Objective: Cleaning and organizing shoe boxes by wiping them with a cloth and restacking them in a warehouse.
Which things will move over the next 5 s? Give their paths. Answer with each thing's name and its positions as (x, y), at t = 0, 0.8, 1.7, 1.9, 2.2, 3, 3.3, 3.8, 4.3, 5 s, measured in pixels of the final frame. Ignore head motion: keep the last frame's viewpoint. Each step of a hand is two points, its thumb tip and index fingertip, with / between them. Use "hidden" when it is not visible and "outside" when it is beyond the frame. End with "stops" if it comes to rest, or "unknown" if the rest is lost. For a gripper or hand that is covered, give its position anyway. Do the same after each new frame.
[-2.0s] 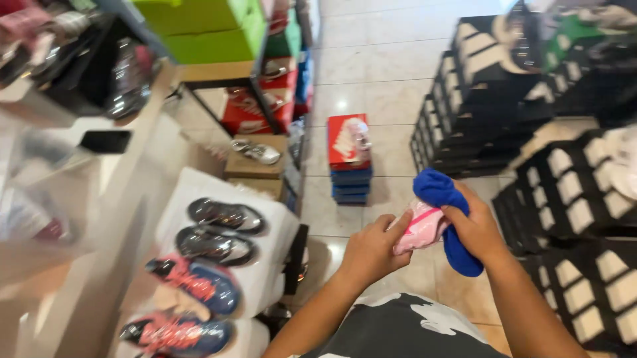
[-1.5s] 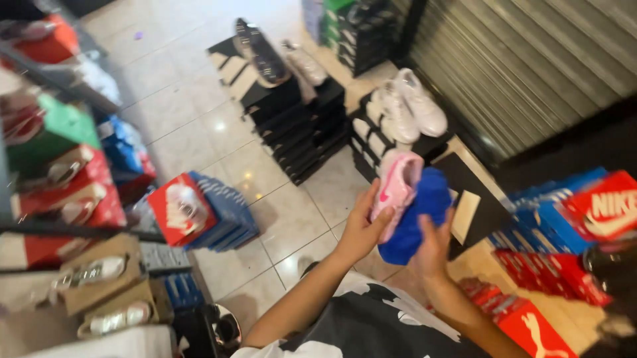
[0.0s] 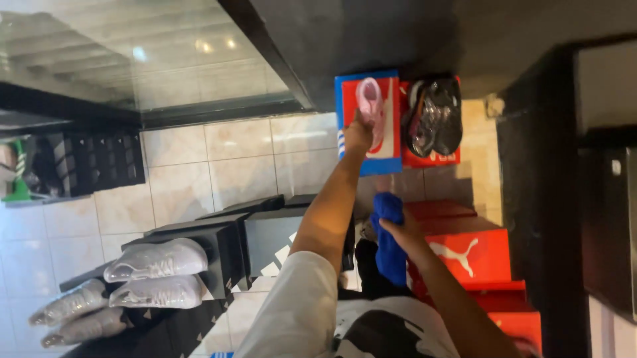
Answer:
blue cleaning cloth: (390, 237) (312, 298) outside outside outside outside outside outside outside outside
small pink sneaker with pink swoosh: (370, 109) (338, 142) hidden hidden hidden hidden hidden hidden hidden hidden
left hand: (371, 121)/(356, 109) (279, 291)/(285, 281) outside outside outside outside outside outside outside outside
right hand: (378, 220)/(390, 208) (299, 295)/(302, 268) outside outside outside outside outside outside outside outside

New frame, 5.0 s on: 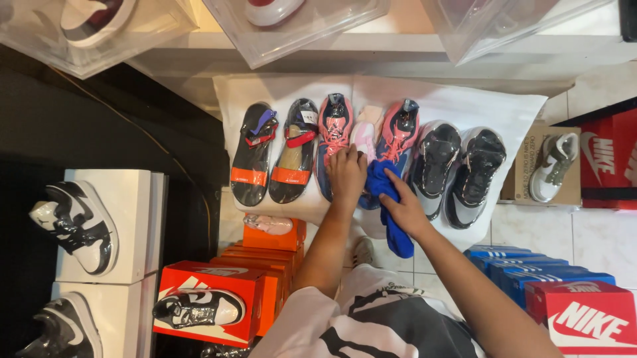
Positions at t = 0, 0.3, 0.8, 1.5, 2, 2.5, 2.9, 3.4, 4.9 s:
blue cleaning cloth: (388, 204) (432, 224) (622, 350) outside (484, 259) (322, 167) (369, 160) (340, 183) (358, 257)
small pale pink sneaker with black swoosh: (362, 142) (359, 128) stops
red Nike shoe box: (584, 318) (584, 318) (590, 302) (576, 299) (449, 235) (344, 218) (337, 205) (341, 162) (319, 157)
left hand: (365, 156)/(354, 145) (400, 170)/(402, 159) (556, 277)/(551, 264) (617, 307)/(587, 272) (430, 251)/(407, 222) (312, 236)/(290, 206) (305, 224)/(289, 193) (303, 196)/(289, 166) (283, 186)/(276, 173)
right hand: (380, 195)/(383, 168) (426, 217)/(431, 188) (632, 339)/outside (618, 349)/(636, 345) (478, 287)/(493, 259) (300, 198)/(300, 159) (359, 150)/(365, 140) (321, 216)/(319, 188) (362, 264)/(372, 244)

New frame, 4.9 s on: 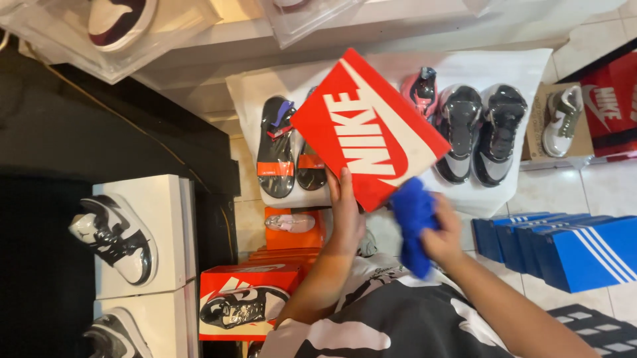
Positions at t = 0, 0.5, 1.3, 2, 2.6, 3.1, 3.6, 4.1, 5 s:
blue cleaning cloth: (413, 224) (429, 188) (408, 161) (355, 202) (292, 140) (287, 136) (422, 167) (585, 263) (564, 258)
red Nike shoe box: (369, 129) (417, 147) (431, 201) (397, 147) (316, 94) (305, 90) (299, 81) (299, 81) hidden
blue Adidas shoe box: (595, 255) (595, 255) (595, 255) (595, 255) (595, 255) (595, 255) (595, 255) (595, 255) (560, 241)
left hand: (345, 158)/(327, 153) (378, 180)/(366, 160) (425, 163)/(416, 130) (361, 187)/(339, 160) (294, 127)/(282, 119) (274, 125)/(265, 116) (433, 200)/(423, 173) (555, 221)/(557, 218) (556, 210)/(549, 208)
right hand: (418, 229)/(424, 209) (484, 164)/(494, 141) (473, 212)/(465, 177) (429, 140)/(413, 135) (325, 79)/(325, 91) (329, 82)/(337, 80) (432, 157)/(408, 151) (601, 249)/(598, 254) (534, 238)/(552, 232)

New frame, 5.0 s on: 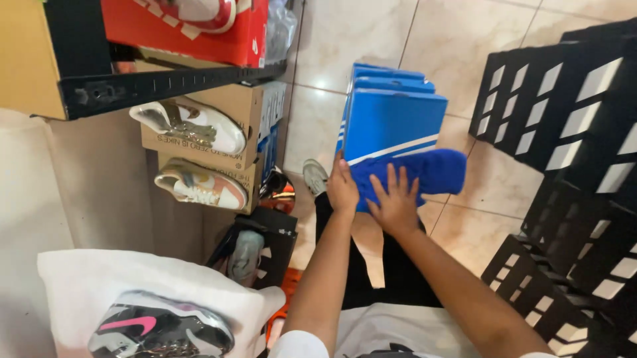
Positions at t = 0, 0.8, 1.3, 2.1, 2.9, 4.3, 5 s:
blue cleaning cloth: (410, 177) (448, 93) (410, 78) (430, 168) (351, 151) (344, 145) (510, 121)
blue Adidas shoe box: (392, 147) (389, 154) (389, 154) (391, 151) (405, 150) (393, 142) (401, 160)
left hand: (341, 159)/(341, 148) (352, 155)/(343, 146) (350, 153)/(340, 147) (353, 150)/(345, 146) (354, 125)/(347, 117) (340, 142)/(343, 133) (538, 145)/(540, 114)
right hand: (368, 200)/(370, 175) (400, 123)/(412, 84) (388, 96)/(393, 75) (420, 168)/(429, 157) (394, 156)/(454, 122) (403, 151)/(459, 120) (529, 208)/(506, 189)

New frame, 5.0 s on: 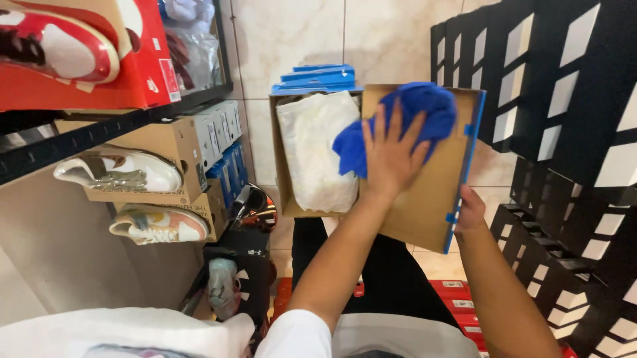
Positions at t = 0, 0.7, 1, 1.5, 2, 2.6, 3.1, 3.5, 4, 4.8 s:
blue cleaning cloth: (400, 124) (416, 152) (416, 174) (414, 176) (241, 210) (236, 124) (263, 194) (279, 280) outside outside
blue Adidas shoe box: (358, 159) (354, 154) (359, 149) (356, 150) (316, 162) (322, 152) (340, 176) (447, 269) outside outside
left hand: (428, 142)/(424, 114) (442, 173)/(448, 147) (430, 212)/(446, 194) (426, 208)/(444, 187) (234, 195)/(235, 197) (291, 122)/(278, 68) (283, 178)/(276, 161) (313, 273)/(327, 232) outside outside
right hand: (465, 190)/(443, 176) (459, 185)/(433, 173) (472, 171)/(443, 167) (461, 181)/(437, 167) (281, 193)/(317, 148) (382, 203)/(393, 209) (381, 181)/(392, 171) (530, 298)/(515, 275) outside outside

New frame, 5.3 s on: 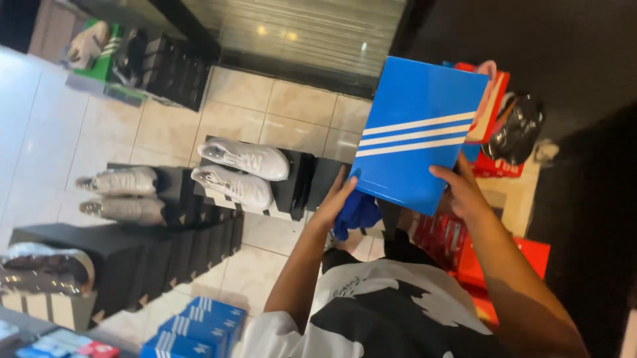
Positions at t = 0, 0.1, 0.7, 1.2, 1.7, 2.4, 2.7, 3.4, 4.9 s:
blue cleaning cloth: (356, 213) (363, 199) (344, 138) (344, 134) (351, 143) (345, 142) (340, 136) (355, 149) outside
blue Adidas shoe box: (418, 134) (414, 116) (374, 75) (371, 94) (375, 105) (382, 109) (380, 110) (380, 110) hidden
left hand: (358, 175)/(345, 165) (376, 161)/(354, 153) (347, 102)/(337, 108) (351, 109)/(345, 117) (354, 121)/(349, 127) (363, 128)/(355, 128) (362, 125)/(355, 124) (348, 141)/(344, 135) outside
right hand: (429, 163)/(445, 138) (424, 145)/(444, 117) (391, 106)/(400, 113) (374, 117)/(390, 127) (380, 130)/(378, 143) (384, 139)/(382, 144) (382, 143)/(390, 151) (383, 153)/(370, 143) outside/(130, 356)

